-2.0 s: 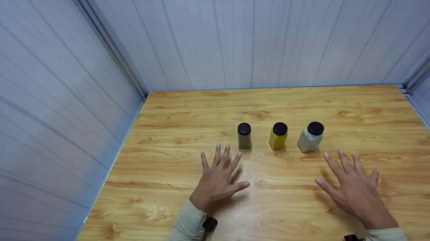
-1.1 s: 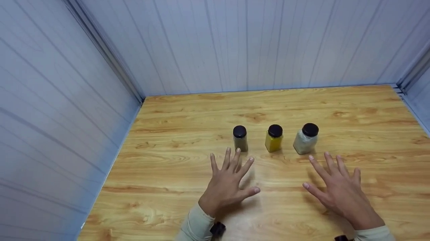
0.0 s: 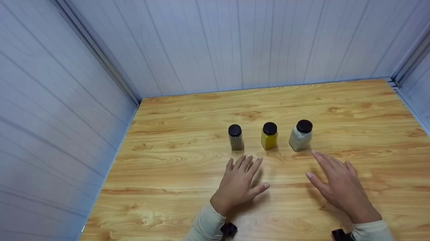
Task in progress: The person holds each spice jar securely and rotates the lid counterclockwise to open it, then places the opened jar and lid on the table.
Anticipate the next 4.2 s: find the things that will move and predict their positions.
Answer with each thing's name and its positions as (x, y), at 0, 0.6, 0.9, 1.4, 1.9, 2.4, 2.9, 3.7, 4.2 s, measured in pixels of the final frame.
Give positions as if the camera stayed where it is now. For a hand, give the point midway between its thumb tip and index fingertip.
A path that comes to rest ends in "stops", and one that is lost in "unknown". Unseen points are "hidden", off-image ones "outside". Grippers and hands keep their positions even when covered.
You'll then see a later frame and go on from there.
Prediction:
left hand: (263, 170) (273, 167) (281, 161) (282, 154) (285, 144) (292, 141) (296, 136) stops
right hand: (307, 163) (304, 154) (305, 152) (307, 149) (306, 142) (310, 138) (313, 136) (308, 135) (305, 127)

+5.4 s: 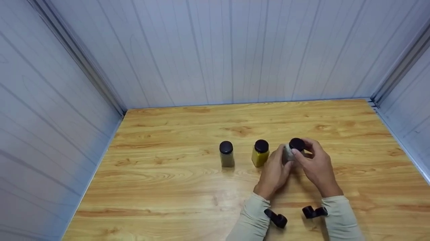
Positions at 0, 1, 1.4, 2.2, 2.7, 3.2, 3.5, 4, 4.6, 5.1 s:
glass jar of white spice: (291, 154) (291, 152) (292, 154) (292, 162) stops
black screw lid of the white spice jar: (297, 145) (298, 143) (298, 145) (299, 153) stops
left hand: (287, 152) (288, 149) (289, 152) (291, 159) stops
right hand: (295, 143) (295, 141) (295, 144) (296, 152) (297, 155) (299, 152) stops

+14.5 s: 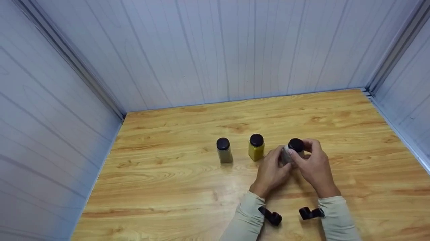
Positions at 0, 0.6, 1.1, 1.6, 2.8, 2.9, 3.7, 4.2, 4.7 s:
black screw lid of the white spice jar: (296, 145) (296, 144) (296, 144) (296, 144) (296, 142) (296, 142) (301, 142) (307, 146) (308, 150)
right hand: (294, 144) (295, 142) (294, 144) (295, 142) (295, 142) (295, 142) (299, 142) (305, 146) (306, 149)

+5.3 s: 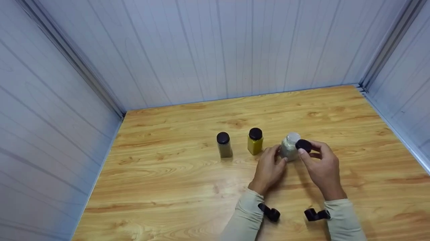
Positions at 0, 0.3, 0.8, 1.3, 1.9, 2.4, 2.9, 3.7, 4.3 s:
black screw lid of the white spice jar: (304, 146) (307, 148) (310, 154) (310, 156) (313, 159) (316, 158) (315, 157) (320, 160) (317, 163)
right hand: (302, 145) (304, 147) (306, 152) (307, 155) (308, 156) (312, 156) (312, 154) (314, 157) (311, 159)

